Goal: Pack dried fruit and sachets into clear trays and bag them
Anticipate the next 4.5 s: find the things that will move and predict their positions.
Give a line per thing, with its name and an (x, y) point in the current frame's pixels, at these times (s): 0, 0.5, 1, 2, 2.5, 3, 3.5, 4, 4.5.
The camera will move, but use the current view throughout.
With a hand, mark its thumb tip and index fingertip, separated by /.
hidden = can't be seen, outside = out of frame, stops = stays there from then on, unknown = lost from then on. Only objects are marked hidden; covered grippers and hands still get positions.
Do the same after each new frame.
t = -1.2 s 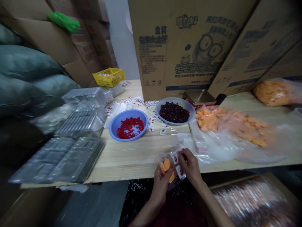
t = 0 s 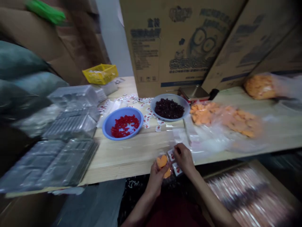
clear tray filled with fruit and sachets: (171, 163) (172, 160) (175, 160) (174, 163) (175, 162) (169, 159) (169, 155) (160, 156) (166, 160)
clear plastic bag: (180, 151) (183, 152) (184, 154) (180, 159) (178, 159) (171, 157) (169, 154) (161, 156) (167, 159)
left hand: (170, 164)/(168, 160) (170, 161)/(167, 157) (172, 160)/(170, 156) (170, 165)/(168, 160) (170, 163)/(167, 157) (161, 160)/(162, 157) (154, 159)/(157, 156) (150, 167)/(151, 165) (155, 163)/(158, 160)
right hand: (176, 150)/(175, 151) (185, 160)/(185, 159) (196, 160)/(197, 162) (184, 171)/(179, 170) (180, 171)/(174, 166) (169, 175)/(169, 159) (162, 172)/(157, 159) (161, 179)/(156, 172) (167, 170)/(167, 150)

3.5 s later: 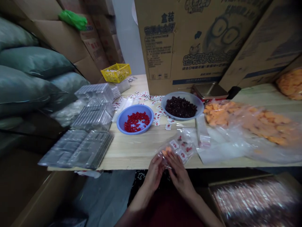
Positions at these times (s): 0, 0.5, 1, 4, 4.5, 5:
clear tray filled with fruit and sachets: (176, 151) (168, 152) (174, 156) hidden hidden hidden
clear plastic bag: (177, 150) (169, 152) (174, 155) hidden hidden hidden
clear compartment tray: hidden hidden hidden hidden (58, 147) (82, 132)
left hand: (162, 154)/(165, 151) (157, 161)/(159, 159) (163, 157)/(166, 155) (71, 147)/(68, 151) (72, 142)/(68, 148) (70, 147)/(74, 147)
right hand: (169, 167)/(165, 154) (168, 174)/(164, 166) (175, 165)/(176, 146) unknown

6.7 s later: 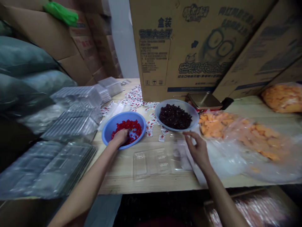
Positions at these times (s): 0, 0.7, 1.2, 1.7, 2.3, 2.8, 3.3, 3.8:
red dried fruit piece: hidden (142, 139) (158, 153) stops
dark dried fruit piece: hidden (179, 117) (161, 153) stops
red dried fruit piece: hidden hidden hidden hidden (130, 132) (158, 156) (163, 161) (163, 161)
dark dried fruit piece: hidden hidden hidden hidden (175, 127) (165, 161) stops
left hand: (128, 137)/(129, 135) (144, 141)/(141, 141) (158, 153)/(160, 154) (128, 141)/(127, 139) (131, 132)/(129, 130) (157, 153)/(159, 152) (134, 140)/(136, 136) (130, 135)/(130, 135)
right hand: (185, 137)/(182, 134) (178, 119)/(179, 119) (163, 154)/(161, 156) (174, 124)/(173, 122) (176, 129)/(174, 128) (168, 160)/(165, 162) (169, 159)/(165, 157) (178, 156)/(175, 155)

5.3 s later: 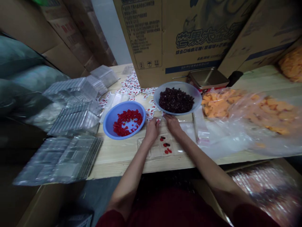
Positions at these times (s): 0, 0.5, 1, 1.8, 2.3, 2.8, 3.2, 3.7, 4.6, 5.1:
small white and red sachet: (158, 121) (156, 141) stops
small white and red sachet: (165, 117) (167, 121) (164, 126) (156, 152) stops
orange dried mango piece: hidden hidden hidden hidden hidden (285, 134) (169, 151) (143, 145) (144, 145) (139, 146)
orange dried mango piece: hidden hidden hidden hidden hidden (301, 133) (175, 142) (156, 140) (145, 152) (145, 152)
left hand: (159, 123)/(159, 123) (152, 139)/(153, 138) (155, 137)/(154, 129) (154, 150)/(154, 145) unknown
right hand: (168, 121)/(164, 117) (169, 125)/(168, 124) (165, 127)/(163, 127) (216, 140)/(214, 133) (259, 121)/(260, 120) (288, 134)/(293, 135) (176, 150)/(173, 143) (153, 147)/(152, 143) (149, 150)/(145, 148) (152, 139)/(143, 144)

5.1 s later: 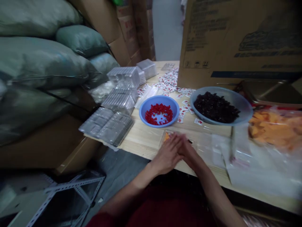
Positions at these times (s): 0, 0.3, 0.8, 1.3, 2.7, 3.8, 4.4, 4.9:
clear compartment tray: (177, 144) (177, 144) (177, 144) (177, 144) (177, 142) (176, 151) stops
clear tray lid: hidden hidden (118, 126) (118, 127) (177, 141) (178, 151) stops
dark dried fruit piece: hidden hidden hidden hidden (189, 138) (188, 143) (190, 145) (188, 141)
red dried fruit piece: hidden hidden hidden hidden (187, 146) (190, 150) (191, 152) (190, 148)
dark dried fruit piece: hidden hidden hidden hidden (190, 147) (194, 150) (195, 152) (194, 149)
pair of red dried fruit pieces: hidden hidden hidden hidden (187, 152) (194, 157) (196, 159) (194, 155)
small white and red sachet: (180, 139) (180, 139) (180, 139) (180, 139) (179, 136) (177, 144) stops
small white and red sachet: (178, 150) (178, 150) (178, 150) (178, 150) (176, 146) (179, 157) (180, 158) (182, 156)
orange dried mango piece: (168, 136) (168, 136) (168, 136) (168, 136) (169, 135) (167, 148) stops
orange dried mango piece: (168, 146) (168, 146) (168, 146) (168, 146) (167, 142) (167, 157) (168, 159) (169, 159)
narrow clear plastic packet: (241, 147) (241, 147) (241, 147) (241, 147) (241, 147) (257, 140) (262, 146) (262, 146)
left hand: (180, 155)/(181, 138) (177, 157)/(181, 146) (121, 129)/(120, 131) (119, 131)/(120, 134) (163, 134)/(163, 131) (171, 153)/(167, 145) (172, 154)/(167, 147) (171, 154)/(171, 149)
right hand: (185, 136)/(173, 137) (182, 142)/(175, 137) (190, 156)/(186, 148) (189, 159)/(185, 151) (193, 142)/(194, 136) (254, 155)/(259, 140) (229, 169)/(229, 167) (221, 155)/(225, 162)

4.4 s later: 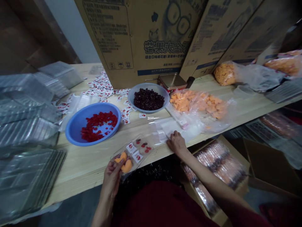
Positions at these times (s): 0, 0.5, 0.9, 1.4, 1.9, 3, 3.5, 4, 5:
clear compartment tray: (132, 155) (132, 153) (134, 151) (143, 145) (147, 153) (151, 150) (161, 147) (164, 143) (184, 148)
clear tray lid: (132, 154) (132, 152) (134, 151) (143, 145) (147, 152) (151, 150) (161, 147) (164, 143) (186, 148)
clear plastic bag: (163, 131) (162, 131) (163, 131) (161, 132) (154, 144) (158, 142) (163, 142) (165, 141) (170, 147)
red dried fruit piece: (138, 143) (136, 141) (137, 138) (145, 134) hidden hidden hidden hidden hidden
dark dried fruit piece: (139, 141) (137, 139) (138, 137) (146, 132) hidden hidden hidden hidden hidden
red dried fruit piece: (143, 146) (142, 143) (143, 140) (151, 137) hidden hidden hidden hidden hidden
dark dried fruit piece: (145, 144) (144, 142) (145, 139) (152, 135) hidden hidden hidden hidden hidden
pair of red dried fruit pieces: (148, 149) (146, 147) (148, 143) (156, 140) hidden hidden hidden hidden hidden
small white and red sachet: (131, 148) (130, 146) (131, 144) (140, 139) (147, 143) hidden hidden hidden hidden
small white and red sachet: (138, 157) (138, 154) (140, 151) (149, 147) (155, 154) hidden hidden hidden hidden
orange dried mango piece: (121, 158) (121, 158) (123, 156) (132, 150) (139, 154) (142, 152) (153, 148) (156, 146) hidden
orange dried mango piece: (127, 166) (128, 165) (131, 162) (139, 156) (147, 162) (150, 159) (159, 158) hidden hidden
left hand: (126, 161)/(121, 156) (126, 161)/(125, 156) (128, 158)/(128, 152) (137, 151)/(136, 146) (144, 157)/(142, 151) (149, 153)/(148, 149) (158, 150)/(158, 150) (156, 156)/(156, 152) (169, 149)/(174, 143)
right hand: (170, 140)/(170, 139) (163, 134)/(167, 137) (162, 136)/(166, 138) (164, 136)/(165, 138) (162, 140)/(162, 142) (156, 139)/(156, 142) (162, 150)/(161, 155) (159, 154)/(160, 158) (199, 165)/(197, 152)

